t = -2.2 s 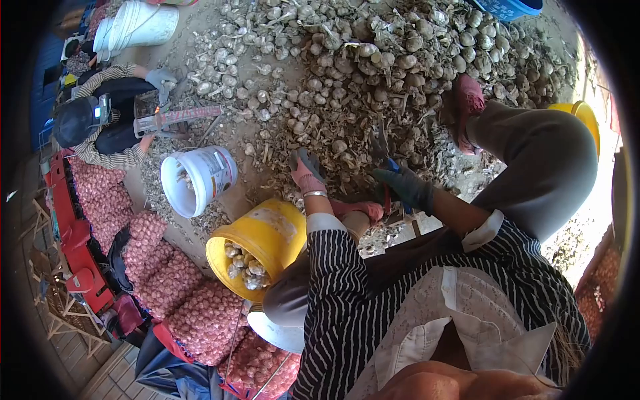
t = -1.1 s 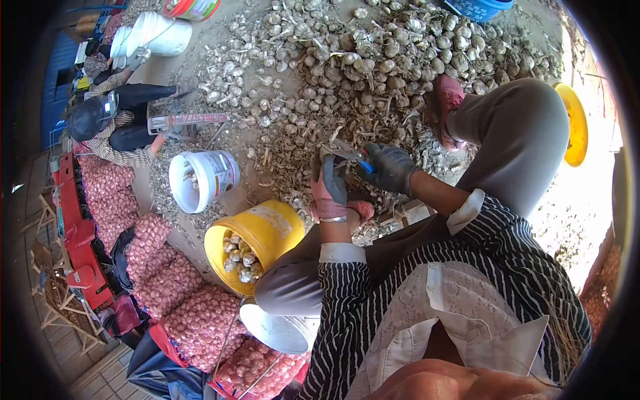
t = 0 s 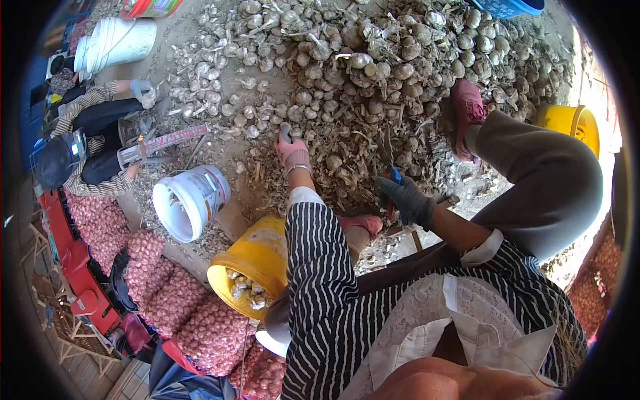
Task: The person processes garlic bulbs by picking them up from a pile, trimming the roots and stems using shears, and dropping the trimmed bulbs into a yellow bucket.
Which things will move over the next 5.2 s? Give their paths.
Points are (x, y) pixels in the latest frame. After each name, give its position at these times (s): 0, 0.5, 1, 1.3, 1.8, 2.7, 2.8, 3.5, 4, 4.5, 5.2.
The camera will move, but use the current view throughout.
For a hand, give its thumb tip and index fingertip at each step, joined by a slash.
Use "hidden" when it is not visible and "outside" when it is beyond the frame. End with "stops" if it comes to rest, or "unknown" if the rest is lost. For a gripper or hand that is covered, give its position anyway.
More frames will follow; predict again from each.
shears with blue and red handles: (391, 163) (390, 161) (374, 192) (381, 199) (397, 169) (377, 196) (382, 205) (396, 220) (407, 186) (396, 217) (418, 191)
garlic bulb: (294, 133) (295, 141) (306, 198) (258, 280) hidden hidden hidden hidden hidden hidden hidden
garlic bulb: (334, 162) (334, 162) (334, 162) (334, 162) (334, 162) (337, 186) (342, 191) (368, 218) (390, 222) (352, 216) hidden
left hand: (296, 134)/(282, 124) (296, 141)/(286, 134) (307, 211)/(298, 191) (262, 299)/(248, 271) (322, 169)/(317, 165) (345, 186)/(333, 176) (351, 194)/(340, 185) (386, 222)/(369, 207) (395, 230)/(391, 213) (341, 220)/(356, 205) (282, 256)/(287, 232)
right hand: (377, 179)/(379, 184) (379, 182)/(383, 182) (384, 219)/(391, 194) (389, 221)/(392, 203) (384, 190)/(385, 188) (396, 206)/(398, 179) (399, 211)/(402, 184) (411, 228)/(413, 209) (419, 194)/(424, 191) (406, 233)/(410, 210) (406, 193)/(402, 208)

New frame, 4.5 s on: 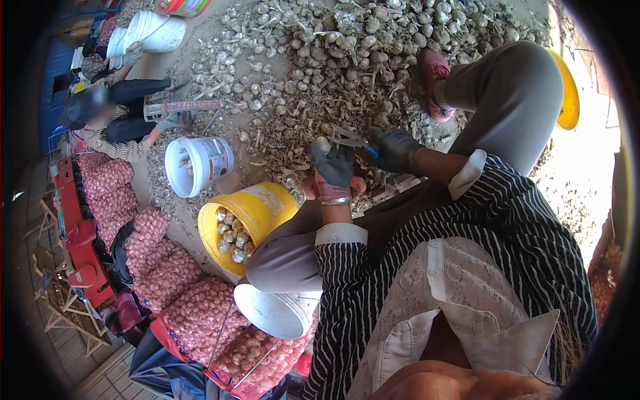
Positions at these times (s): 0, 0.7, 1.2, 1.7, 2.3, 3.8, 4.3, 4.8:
shears with blue and red handles: (360, 143) (372, 111) (383, 93) (358, 101) (348, 134) (352, 148) (377, 109) (403, 76)
garlic bulb: hidden hidden (351, 74) (329, 102) (309, 127) (329, 155) hidden hidden
left hand: (311, 145)/(326, 136) (258, 175)/(266, 158) (353, 77)/(346, 74) (326, 98)/(325, 97) (301, 130)/(308, 124) (335, 157)/(316, 146) (293, 147)/(299, 144) (370, 76)/(371, 93)
right hand: (370, 157)/(374, 139) (361, 112)/(359, 126) (364, 101)/(360, 111) (360, 118)/(371, 110) (357, 149)/(363, 140) (364, 159)/(365, 144) (363, 122)/(365, 132) (385, 82)/(381, 86)

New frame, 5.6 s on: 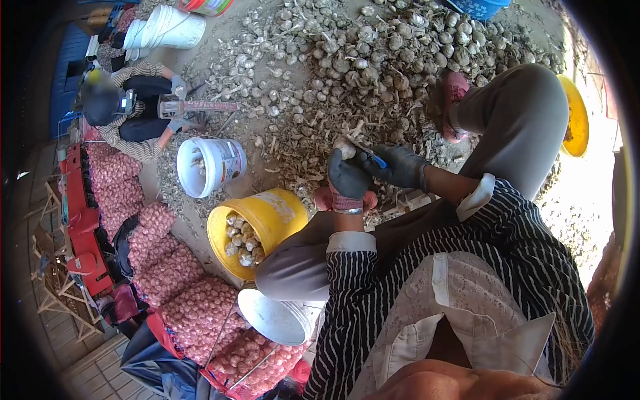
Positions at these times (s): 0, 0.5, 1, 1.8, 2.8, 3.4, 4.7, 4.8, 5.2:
shears with blue and red handles: (366, 151) (395, 125) (399, 104) (398, 97) (364, 158) (366, 143) (358, 159) (359, 161) (373, 163)
garlic bulb: (345, 149) (300, 172) hidden hidden hidden hidden hidden hidden hidden
garlic bulb: hidden hidden hidden (355, 94) (321, 171) hidden hidden hidden hidden
left hand: (332, 152)/(348, 143) (311, 174)/(286, 168) (363, 113)/(355, 105) (364, 98)/(354, 89) (312, 178)/(316, 168) (375, 135)/(377, 135) (345, 162)/(337, 151) (349, 163)/(333, 151) (360, 167)/(344, 156)
right hand: (370, 168)/(375, 159) (380, 140)/(380, 148) (388, 121)/(383, 119) (386, 115)/(388, 111) (367, 176)/(377, 171) (372, 166)/(371, 148) (374, 172)/(375, 153) (374, 171)/(376, 151) (387, 171)/(383, 153)

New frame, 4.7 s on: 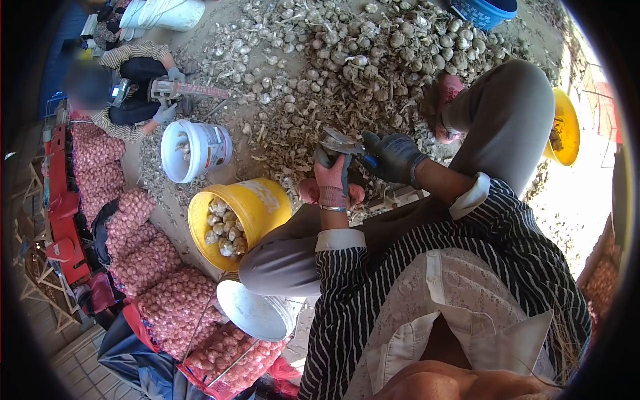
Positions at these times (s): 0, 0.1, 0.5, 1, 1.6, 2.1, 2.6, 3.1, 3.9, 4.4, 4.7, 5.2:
shears with blue and red handles: (354, 147) (354, 149) (367, 154) (384, 137) (369, 152) (373, 152) (376, 148) (371, 141) (408, 61) (387, 64) (391, 70) (403, 76)
garlic bulb: (331, 149) (330, 150) (341, 151) (361, 143) (346, 148) (347, 157) (311, 149) (329, 148) hidden hidden hidden hidden
left hand: (339, 150)/(330, 140) (342, 152)/(326, 139) (354, 157)/(338, 145) (367, 150)/(358, 133) (358, 152)/(342, 139) (357, 160)/(346, 153) (309, 160)/(314, 148) (323, 157)/(330, 146) (411, 153)/(407, 137) (408, 132)/(410, 125) (419, 126)/(417, 126) (418, 144)/(422, 137)
right hand: (369, 162)/(371, 142) (370, 161)/(372, 140) (382, 163)/(379, 144) (391, 148)/(394, 143) (383, 161)/(382, 137) (386, 160)/(388, 153) (375, 166)/(378, 156) (365, 159)/(373, 160) (392, 61)/(389, 66) (369, 75)/(372, 79) (378, 80)/(381, 82) (392, 85)/(390, 89)

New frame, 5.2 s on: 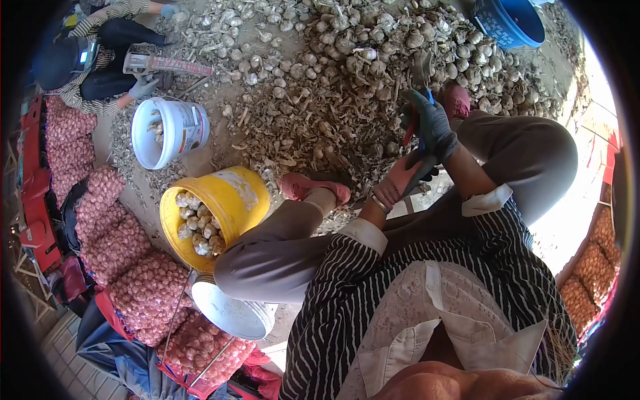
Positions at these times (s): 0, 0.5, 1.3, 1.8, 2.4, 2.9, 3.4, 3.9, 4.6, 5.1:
shears with blue and red handles: (424, 86) (426, 79) (399, 97) (401, 100) (360, 132) (347, 171) (385, 133) (417, 112) (413, 103) (373, 136)
garlic bulb: hidden hidden hidden (339, 24) (312, 119) (304, 167) (202, 234) hidden hidden hidden
garlic bulb: hidden hidden hidden hidden hidden hidden hidden hidden (349, 73) (306, 120)
left hand: (426, 162)/(429, 154) (318, 144)/(303, 140) (326, 57)/(317, 57) (341, 22)/(336, 20) (300, 125)/(308, 105) (322, 166)/(288, 144) (212, 220)/(200, 211) (355, 83)/(347, 70) (351, 75)/(351, 73) (306, 126)/(315, 119)
right hand: (410, 93)/(406, 97) (428, 86)/(403, 87) (385, 111)/(387, 116) (388, 115)/(393, 116) (373, 152)/(381, 127) (365, 183)/(368, 152) (373, 155)/(371, 157) (398, 122)/(391, 130) (399, 117)/(393, 120) (385, 165)/(390, 135)

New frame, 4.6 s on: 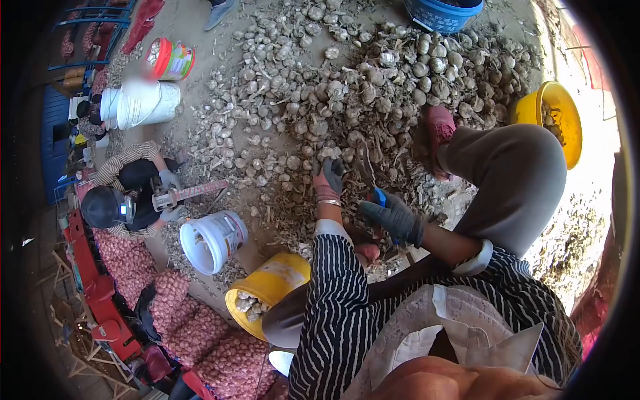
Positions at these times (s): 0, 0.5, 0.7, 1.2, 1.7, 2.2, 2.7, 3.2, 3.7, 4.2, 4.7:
shears with blue and red handles: (374, 184) (353, 225) (351, 243) (356, 233) (381, 202) (379, 181) (357, 211) (352, 232) (371, 210) (390, 189) (393, 180)
garlic bulb: (329, 155) (300, 232) (299, 252) (278, 301) hidden hidden hidden hidden hidden hidden hidden
garlic bulb: hidden hidden hidden hidden hidden (333, 166) (329, 204) (316, 241) (255, 303) hidden hidden
garlic bulb: hidden hidden hidden hidden hidden hidden hidden hidden hidden (347, 155) (361, 143)
left hand: (331, 157)/(331, 152) (302, 236)/(306, 229) (298, 258)/(300, 250) (281, 308)/(277, 295) (326, 185)/(331, 184) (335, 170)/(326, 172) (321, 209)/(329, 208) (324, 247)/(309, 235) (263, 312)/(253, 299) (333, 159)/(332, 154) (364, 151)/(350, 143)
right hand: (363, 206)/(364, 205) (371, 243)/(368, 217) (369, 257)/(361, 231) (358, 251)/(362, 251) (367, 214)/(366, 223) (367, 197)/(366, 200) (364, 232)/(371, 216) (361, 257)/(361, 243) (363, 229)/(363, 231) (375, 202)/(373, 205) (378, 193)/(378, 196)

